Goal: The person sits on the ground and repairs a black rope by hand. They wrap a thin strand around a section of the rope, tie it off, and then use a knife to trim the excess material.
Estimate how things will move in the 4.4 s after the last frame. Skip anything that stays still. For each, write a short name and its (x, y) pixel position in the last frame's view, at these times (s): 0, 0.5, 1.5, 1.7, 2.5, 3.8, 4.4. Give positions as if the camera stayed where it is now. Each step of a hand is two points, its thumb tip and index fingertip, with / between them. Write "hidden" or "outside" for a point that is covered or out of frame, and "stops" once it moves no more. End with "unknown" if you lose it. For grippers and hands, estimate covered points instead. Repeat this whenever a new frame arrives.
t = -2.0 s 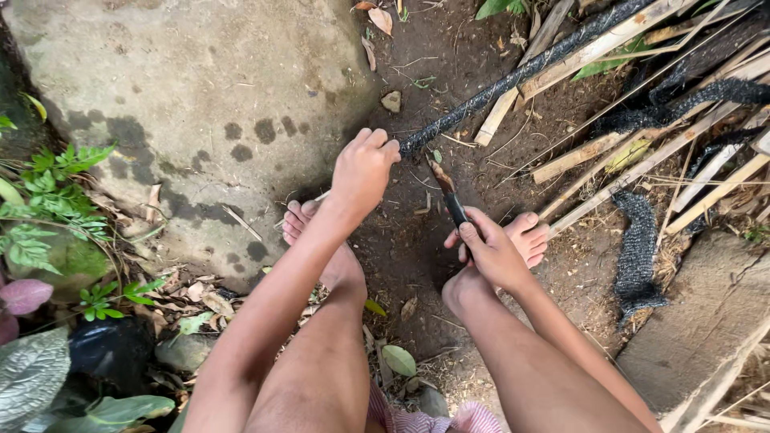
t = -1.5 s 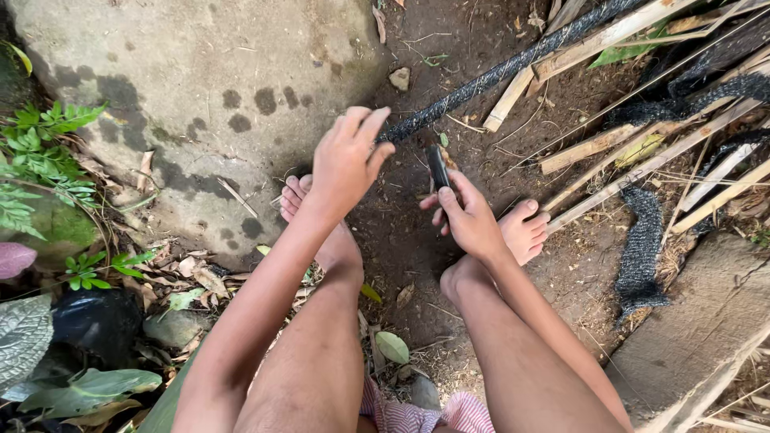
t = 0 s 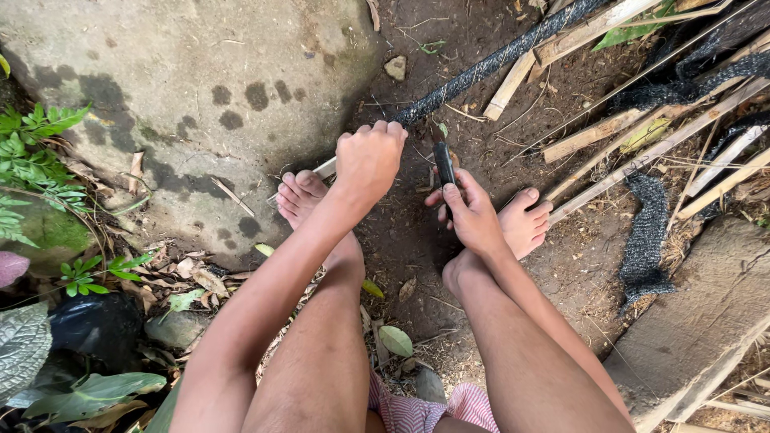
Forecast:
black utility knife: (443, 164) (424, 154) (432, 152) (420, 160) (417, 165) (436, 156) (434, 157)
left hand: (407, 130)/(393, 135) (389, 129)/(388, 132) (385, 130)/(383, 134) (385, 128)/(383, 134) (385, 165)/(381, 170) (408, 125)/(403, 99) (407, 125)/(400, 96)
right hand: (444, 182)/(436, 169) (429, 170)/(426, 150) (434, 169)/(432, 148) (429, 172)/(425, 155) (428, 178)/(425, 160) (442, 171)/(438, 153) (440, 173)/(437, 155)

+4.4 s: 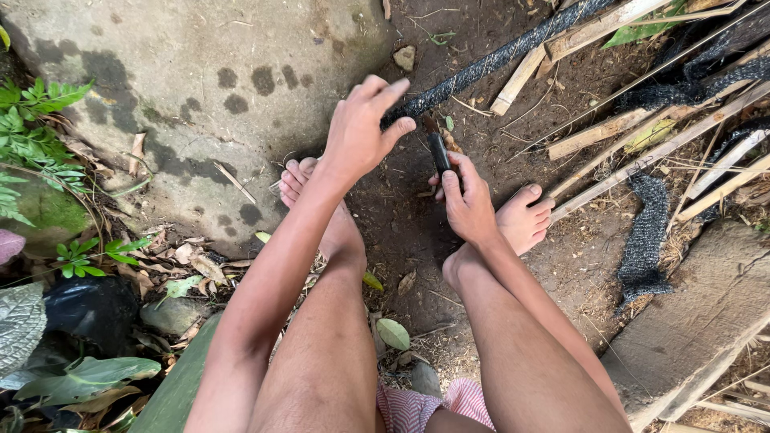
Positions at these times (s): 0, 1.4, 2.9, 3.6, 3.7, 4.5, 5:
black utility knife: (438, 152) (440, 138) (457, 126) (479, 140) (476, 142) stops
left hand: (413, 117)/(407, 87) (397, 90)/(396, 93) (452, 102)/(455, 56) (438, 54)/(420, 16) (466, 80)/(451, 24) (456, 82)/(414, 96) (393, 13)/(368, 34)
right hand: (443, 167)/(440, 149) (444, 160)/(440, 129) (456, 152)/(466, 115) (474, 161)/(483, 128) (472, 162)/(482, 130) (477, 170)/(486, 139) (474, 169)/(484, 138)

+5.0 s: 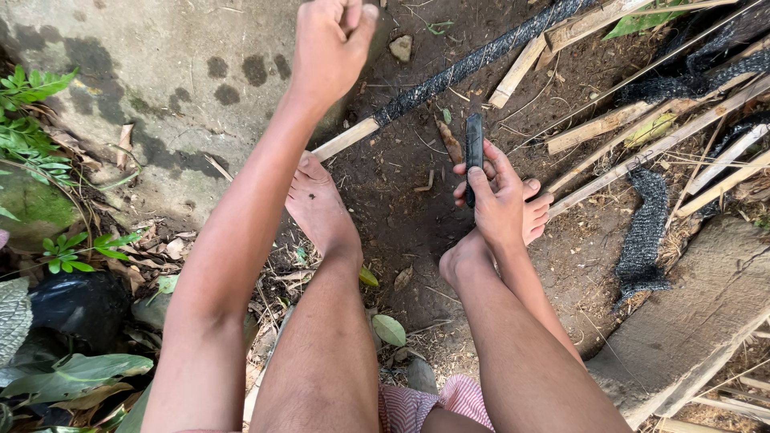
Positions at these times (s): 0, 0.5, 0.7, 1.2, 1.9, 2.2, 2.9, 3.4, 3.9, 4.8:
black utility knife: (474, 142) (472, 143) (468, 133) (456, 110) (416, 155) (465, 131) (454, 127) (437, 138) (418, 155) (440, 132)
left hand: (390, 2)/(364, 23) (446, 86)/(432, 76) (434, 78)/(420, 77) (421, 71)/(415, 68) (408, 58)/(399, 57) (378, 61)/(365, 36) (422, 78)/(420, 73) (422, 75)/(417, 68) (412, 72)/(410, 66) (418, 83)/(415, 80)
right hand: (472, 163)/(482, 132) (470, 163)/(480, 132) (467, 159)/(476, 126) (458, 136)/(466, 92) (432, 175)/(431, 133) (468, 162)/(476, 119) (455, 158)/(465, 117) (437, 167)/(443, 127) (430, 174)/(433, 133) (443, 158)/(450, 118)

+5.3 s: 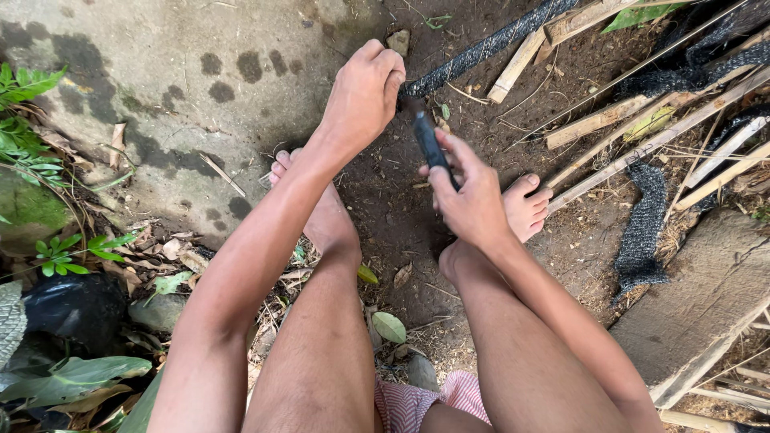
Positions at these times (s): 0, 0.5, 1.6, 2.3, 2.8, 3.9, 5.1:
black utility knife: (430, 142) (427, 145) (423, 155) (429, 124) (425, 130) (423, 165) (437, 113)
left hand: (403, 66)/(402, 67) (399, 69)/(397, 69) (380, 90)/(394, 56) (395, 84)/(390, 85) (391, 80)/(388, 78) (395, 69)/(406, 55) (409, 66)/(400, 67)
right hand: (435, 167)/(440, 126) (432, 174)/(435, 133) (437, 186)/(431, 144) (439, 154)/(439, 114) (435, 150)/(436, 111) (435, 194)/(427, 154) (442, 149)/(445, 99)

